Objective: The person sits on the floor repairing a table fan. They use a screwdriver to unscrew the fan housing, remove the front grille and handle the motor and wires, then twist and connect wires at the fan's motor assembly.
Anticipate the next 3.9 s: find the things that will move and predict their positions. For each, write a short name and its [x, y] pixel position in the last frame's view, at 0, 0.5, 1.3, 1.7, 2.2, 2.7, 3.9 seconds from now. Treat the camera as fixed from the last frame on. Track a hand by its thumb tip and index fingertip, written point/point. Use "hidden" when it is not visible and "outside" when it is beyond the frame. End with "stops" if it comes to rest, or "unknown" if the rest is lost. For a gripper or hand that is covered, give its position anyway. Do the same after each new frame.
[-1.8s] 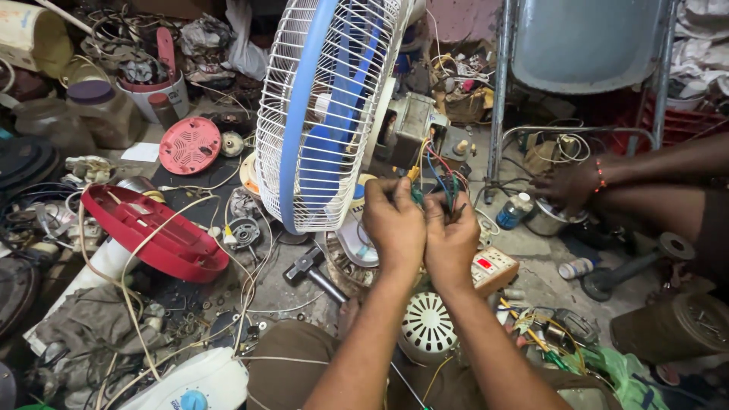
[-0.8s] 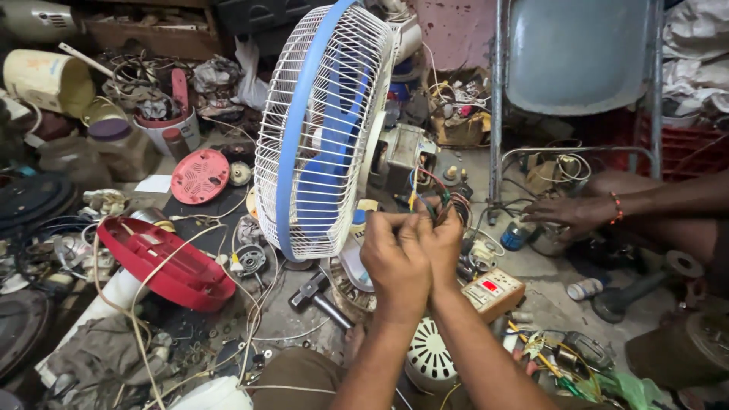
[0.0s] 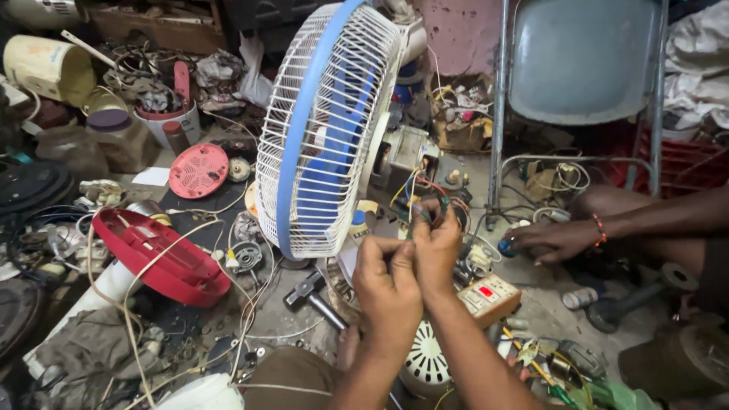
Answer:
white and blue table fan: [338, 141] [338, 141] [338, 141] [338, 141] [337, 144] [317, 152] [346, 147]
bundle of coloured motor wires: [428, 194] [427, 195] [429, 201] [426, 189] [416, 187] [405, 185] [429, 185]
left hand: [406, 243]/[401, 249] [399, 250]/[393, 243] [394, 248]/[391, 230] [423, 207]/[420, 212] [399, 196]/[401, 202] [404, 204]/[413, 204] [399, 209]/[402, 204]
right hand: [418, 210]/[421, 212] [421, 214]/[424, 209] [425, 235]/[420, 252] [426, 243]/[424, 252] [429, 266]/[421, 270] [440, 286]/[448, 267] [578, 266]/[551, 214]

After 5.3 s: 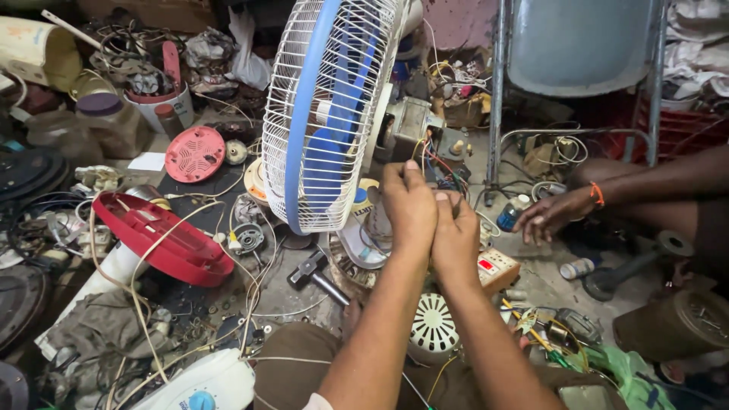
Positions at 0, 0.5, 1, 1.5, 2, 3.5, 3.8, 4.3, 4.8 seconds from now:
white and blue table fan: [342, 120] [340, 117] [344, 119] [344, 119] [341, 120] [317, 126] [335, 120] [348, 118] [334, 110]
bundle of coloured motor wires: [433, 165] [432, 156] [430, 160] [431, 166] [429, 161] [405, 155] [421, 158] [429, 152] [414, 139]
left hand: [412, 162]/[415, 169] [415, 160]/[417, 162] [393, 199]/[398, 179] [431, 195]/[429, 189] [436, 172]/[433, 176] [426, 162]/[423, 170] [438, 166]/[431, 173] [442, 154]/[438, 159] [431, 140]/[432, 152]
right hand: [443, 194]/[430, 199] [444, 218]/[438, 229] [446, 233]/[448, 224] [455, 196]/[460, 184] [448, 197]/[454, 191] [463, 207]/[463, 198] [455, 186]/[454, 180] [455, 181]/[445, 194] [456, 219]/[439, 215]

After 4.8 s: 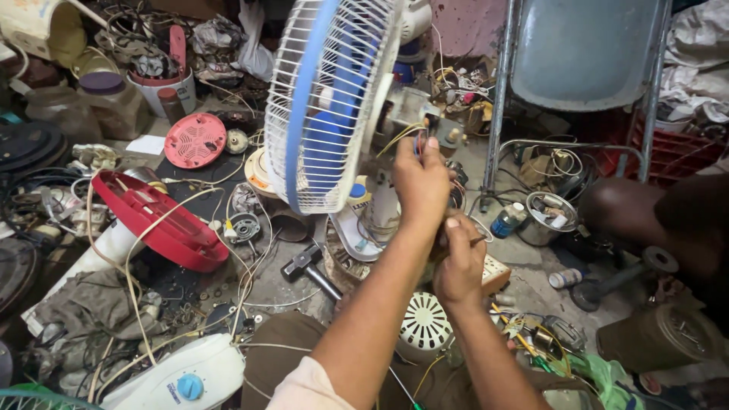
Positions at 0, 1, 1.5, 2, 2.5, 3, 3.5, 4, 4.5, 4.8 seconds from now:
white and blue table fan: [342, 105] [351, 113] [350, 121] [355, 111] [352, 119] [349, 119] [347, 123] [352, 120] stops
bundle of coloured motor wires: [417, 139] [430, 157] [429, 164] [435, 154] [432, 152] [428, 157] stops
left hand: [435, 141]/[434, 152] [425, 170]/[427, 170] [421, 196]/[423, 187] [444, 169]/[441, 174] [435, 165]/[429, 170] [417, 161]/[419, 167] [423, 178]/[427, 178] [404, 198]/[399, 183] [444, 267]/[447, 240] [437, 306]/[440, 281]
right hand: [453, 219]/[437, 215] [476, 189]/[479, 182] [490, 208]/[477, 179] [435, 203]/[434, 201] [449, 189]/[435, 196] [452, 203]/[440, 211] [476, 202]/[471, 201] [517, 248]/[516, 237] [499, 266]/[500, 254] [492, 263]/[493, 253]

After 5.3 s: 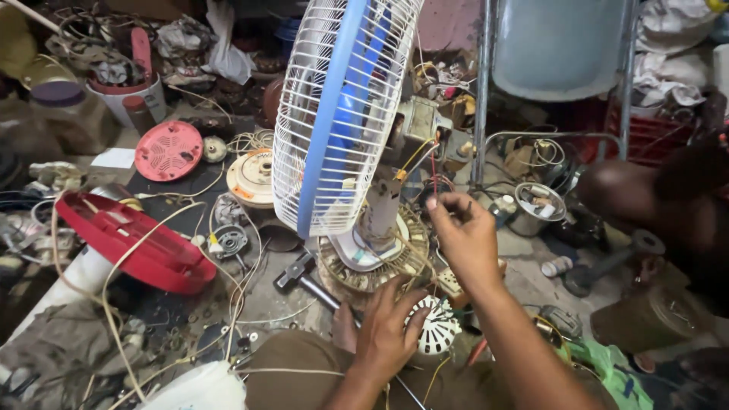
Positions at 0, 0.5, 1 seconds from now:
left hand: [427, 311]/[423, 291] [400, 244]/[390, 218] [393, 183]/[392, 181]
right hand: [432, 202]/[431, 203] [476, 289]/[474, 293] [434, 379]/[438, 377]

